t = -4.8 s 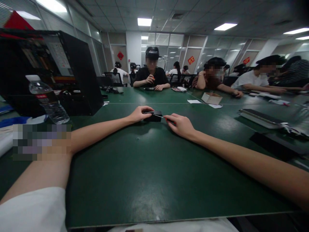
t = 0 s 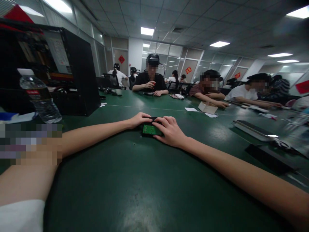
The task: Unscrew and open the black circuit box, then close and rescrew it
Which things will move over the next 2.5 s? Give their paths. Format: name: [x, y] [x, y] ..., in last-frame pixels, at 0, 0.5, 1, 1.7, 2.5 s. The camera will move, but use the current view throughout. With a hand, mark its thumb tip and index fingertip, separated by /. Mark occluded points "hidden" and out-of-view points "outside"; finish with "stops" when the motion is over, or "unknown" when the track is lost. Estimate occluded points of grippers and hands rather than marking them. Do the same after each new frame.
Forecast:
black box with green circuit board: [151, 131] [164, 123] [228, 132] [232, 136] [232, 136]
flat black box lid: [154, 120] [155, 122] [155, 122] [167, 135] [235, 129]
left hand: [154, 122]/[154, 122] [155, 121]/[153, 124] [156, 122]/[154, 123] [169, 140]/[170, 137] [169, 143]/[168, 145]
right hand: [154, 135]/[153, 123] [169, 127]/[164, 116] [219, 126]/[228, 127] [168, 136]/[169, 138] [227, 128]/[233, 129]

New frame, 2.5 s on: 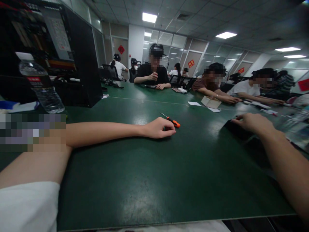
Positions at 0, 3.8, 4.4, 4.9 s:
closed black plastic case: hidden hidden [164, 126] [158, 116]
left hand: [175, 134]/[174, 136] [173, 134]/[172, 136] [170, 116]/[172, 120] [156, 121]/[162, 119]

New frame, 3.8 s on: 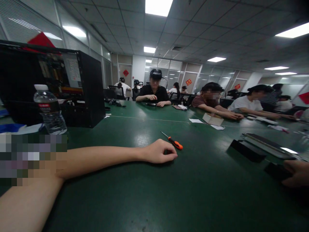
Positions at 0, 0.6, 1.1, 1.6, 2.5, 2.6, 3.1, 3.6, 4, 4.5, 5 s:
orange and black screwdriver: [174, 142] hidden hidden hidden [180, 122] [182, 121] [181, 128] [178, 127] [180, 128] [185, 128] [181, 126]
closed black plastic case: hidden [165, 153] [158, 141] [161, 140] stops
left hand: [177, 159]/[175, 160] [172, 139]/[174, 142] [158, 143]/[164, 140] [160, 147]/[167, 137] [163, 145]/[167, 135] stops

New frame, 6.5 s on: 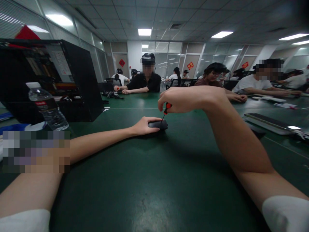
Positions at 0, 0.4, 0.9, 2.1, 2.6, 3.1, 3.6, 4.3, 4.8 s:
orange and black screwdriver: [166, 110] [164, 109] [166, 107] [160, 114] [160, 115] [158, 115] [163, 106] [163, 110] [162, 109]
left hand: [160, 130]/[163, 120] [160, 129]/[158, 121] [160, 130]/[162, 121] [161, 129]/[161, 120] [161, 130]/[162, 120] [162, 131]/[166, 126] [158, 118]/[158, 121] [160, 130]/[163, 121] [159, 122]/[160, 118]
right hand: [169, 111]/[161, 112] [166, 110]/[160, 110] [167, 109]/[161, 107] [160, 115]/[156, 116] [161, 118]/[154, 117] [159, 116]/[159, 119] [162, 105]/[159, 108] [163, 107]/[159, 110] [161, 104]/[159, 108]

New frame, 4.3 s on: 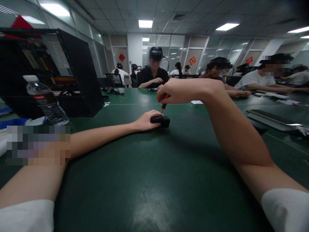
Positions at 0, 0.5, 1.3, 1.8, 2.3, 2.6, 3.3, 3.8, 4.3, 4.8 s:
orange and black screwdriver: [165, 104] [163, 104] [163, 104] [160, 108] [160, 107] [159, 107] [146, 101] [165, 113] [187, 129] [189, 128]
left hand: [161, 125]/[164, 117] [160, 118]/[160, 114] [161, 123]/[162, 114] [161, 122]/[161, 114] [160, 124]/[162, 114] [160, 123]/[162, 114] [160, 124]/[163, 115] [161, 122]/[164, 118] [163, 129]/[165, 118] [162, 127]/[164, 118]
right hand: [164, 101]/[160, 104] [163, 99]/[160, 103] [163, 102]/[159, 105] [152, 108]/[155, 109] [160, 108]/[153, 105] [158, 109]/[150, 105] [140, 101]/[143, 102] [156, 109]/[163, 108] [185, 131]/[185, 130] [190, 131]/[186, 127]

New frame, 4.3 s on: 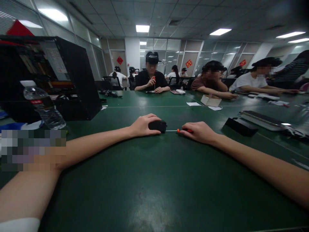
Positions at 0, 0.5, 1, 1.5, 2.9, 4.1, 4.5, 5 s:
orange and black screwdriver: [182, 131] [185, 130] [189, 125] [181, 129] [177, 132] [172, 128] [172, 127] [170, 126]
left hand: [159, 131]/[161, 121] [159, 129]/[160, 120] [159, 129]/[160, 120] [159, 131]/[161, 121] [161, 132]/[162, 122] [159, 127]/[160, 118] [159, 125]/[161, 122] [159, 124]/[161, 122]
right hand: [181, 133]/[181, 132] [186, 133]/[181, 129] [189, 128]/[185, 124] [182, 132]/[179, 127] [177, 136]/[175, 132] [171, 131]/[168, 128] stops

